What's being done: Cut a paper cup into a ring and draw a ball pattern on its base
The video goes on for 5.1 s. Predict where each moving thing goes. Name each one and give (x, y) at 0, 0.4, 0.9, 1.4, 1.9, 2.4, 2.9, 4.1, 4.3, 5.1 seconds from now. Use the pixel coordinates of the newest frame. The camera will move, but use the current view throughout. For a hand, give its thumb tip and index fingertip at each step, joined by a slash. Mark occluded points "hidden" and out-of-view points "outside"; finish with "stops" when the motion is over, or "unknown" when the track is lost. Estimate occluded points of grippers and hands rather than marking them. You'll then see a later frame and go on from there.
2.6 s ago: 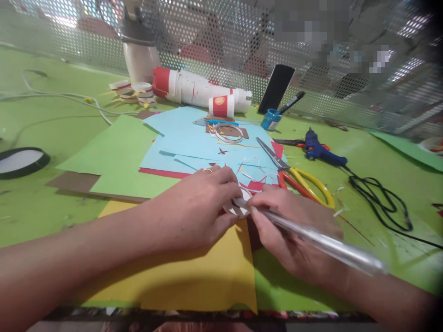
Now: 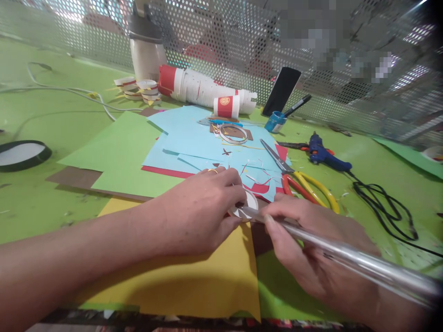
silver pen: (339, 253) (335, 252) (335, 247) (340, 246) (342, 245) (348, 230) (335, 211) (330, 205) (329, 206) (332, 203)
right hand: (270, 218)/(260, 225) (264, 217)/(258, 225) (265, 218)/(257, 222) (271, 217)/(263, 221) (276, 215)/(268, 222) (284, 211)/(276, 217) (275, 202)/(273, 215) (276, 201)/(273, 212) stops

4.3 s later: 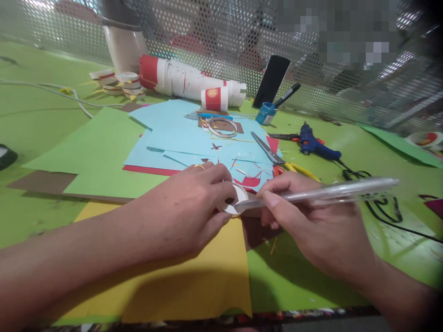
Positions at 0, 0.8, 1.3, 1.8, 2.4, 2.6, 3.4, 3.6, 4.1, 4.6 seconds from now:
silver pen: (317, 196) (320, 192) (318, 189) (317, 192) (315, 186) (314, 184) (325, 182) (331, 181) (340, 179) (303, 184)
round white paper cup base: (235, 200) (235, 200) (235, 200) (235, 201) (234, 200) (234, 201) (234, 198) (233, 198) (245, 202) (238, 209)
small brown paper hexagon template: (231, 200) (231, 199) (231, 199) (231, 200) (231, 200) (231, 200) (233, 197) (232, 193) (245, 192) (241, 201)
left hand: (229, 208)/(233, 209) (230, 208)/(233, 209) (230, 208)/(235, 209) (229, 208)/(233, 210) (230, 207)/(235, 210) (232, 209)/(236, 211) (230, 209)/(235, 200) (232, 213)/(239, 195) (239, 213)/(247, 191) (211, 217)/(247, 198)
right hand: (265, 194)/(262, 206) (267, 192)/(265, 207) (267, 188)/(265, 201) (266, 190)/(264, 203) (269, 186)/(267, 200) (268, 185)/(267, 200) (270, 181)/(269, 192) (274, 177)/(268, 184) (283, 168)/(271, 173) (271, 174)/(256, 169)

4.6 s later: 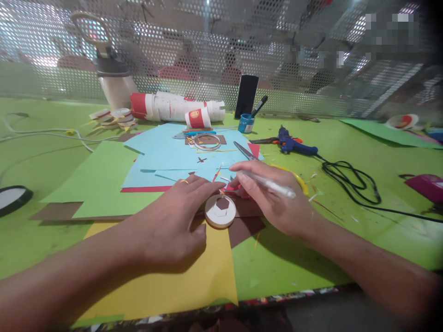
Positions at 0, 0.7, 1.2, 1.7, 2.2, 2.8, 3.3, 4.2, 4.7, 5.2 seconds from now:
silver pen: (263, 182) (261, 186) (261, 187) (259, 185) (251, 182) (232, 177) (230, 172) stops
round white paper cup base: (220, 211) (220, 202) (226, 199) (220, 197) (216, 192) (214, 188) (204, 183) (207, 187) (207, 195) (210, 194)
left hand: (197, 222)/(227, 201) (221, 212)/(227, 181) (212, 202)/(235, 183) (210, 205)/(231, 183) (217, 207)/(219, 173) (213, 203)/(212, 161) (206, 196)/(205, 151) (209, 200)/(210, 175) (213, 210)/(210, 186) (202, 176)/(197, 152)
right hand: (240, 178)/(230, 175) (237, 182)/(230, 177) (238, 182)/(231, 177) (238, 180)/(232, 176) (239, 180)/(230, 170) (247, 169)/(236, 160) (225, 222)/(227, 216) (232, 207)/(231, 214) (232, 202)/(226, 197) (233, 203)/(228, 199)

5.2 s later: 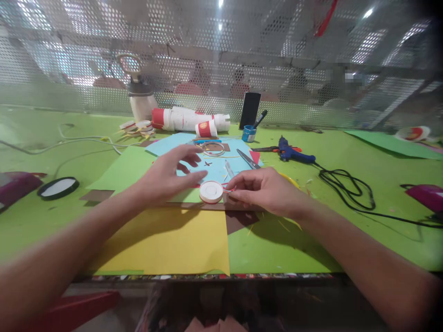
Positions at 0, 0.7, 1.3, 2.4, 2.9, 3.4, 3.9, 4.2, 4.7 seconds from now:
small brown paper hexagon template: hidden (239, 197) (245, 191) (243, 202) (243, 211) (245, 203) (243, 210) hidden hidden
left hand: (207, 173)/(204, 156) (221, 234)/(214, 243) (222, 232)/(248, 225) (233, 226)/(229, 229) (230, 226)/(230, 224) (241, 220)/(236, 224) (247, 221)/(237, 217) (242, 235)/(234, 220) (241, 218)/(242, 219)
right hand: (230, 195)/(227, 194) (241, 198)/(235, 195) (249, 191)/(241, 190) (250, 202)/(242, 201) (258, 213)/(249, 215) (256, 208)/(250, 209) (252, 217)/(248, 216) (263, 202)/(260, 205) (263, 191)/(259, 191)

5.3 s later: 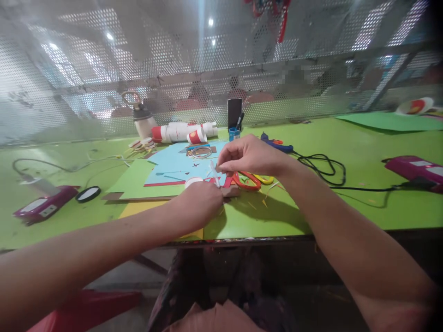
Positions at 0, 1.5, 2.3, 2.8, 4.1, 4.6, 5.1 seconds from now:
small brown paper hexagon template: hidden hidden (204, 190) (192, 184) (196, 181) (195, 184) (185, 163)
left hand: (213, 201)/(235, 189) (206, 232)/(205, 216) (202, 186)/(209, 191) (191, 183)/(195, 181) (196, 188)/(199, 180) (196, 188)/(198, 187) (185, 167)/(186, 166)
right hand: (221, 171)/(220, 170) (237, 205)/(237, 206) (205, 196)/(208, 195) (192, 188)/(193, 186) (195, 178)/(200, 170) (194, 181)/(198, 174) (197, 223)/(194, 208)

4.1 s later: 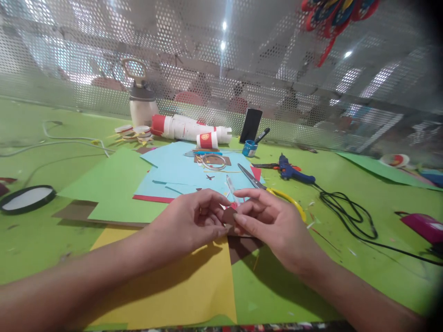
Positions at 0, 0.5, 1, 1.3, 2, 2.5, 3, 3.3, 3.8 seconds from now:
small brown paper hexagon template: (229, 216) (227, 220) (208, 181) (197, 178) hidden hidden hidden hidden (214, 210)
left hand: (232, 229)/(230, 212) (227, 226)/(226, 223) (210, 188)/(206, 183) (209, 182)/(199, 182) (206, 194)/(203, 193) (204, 207)/(206, 205) (203, 206)/(209, 204) (207, 208)/(206, 205) (213, 213)/(214, 209)
right hand: (235, 216)/(234, 198) (231, 220)/(231, 204) (232, 295)/(223, 260) (229, 313)/(215, 265) (235, 240)/(228, 228) (247, 204)/(248, 208) (236, 193)/(236, 199) (250, 171)/(259, 190) (253, 191)/(251, 193)

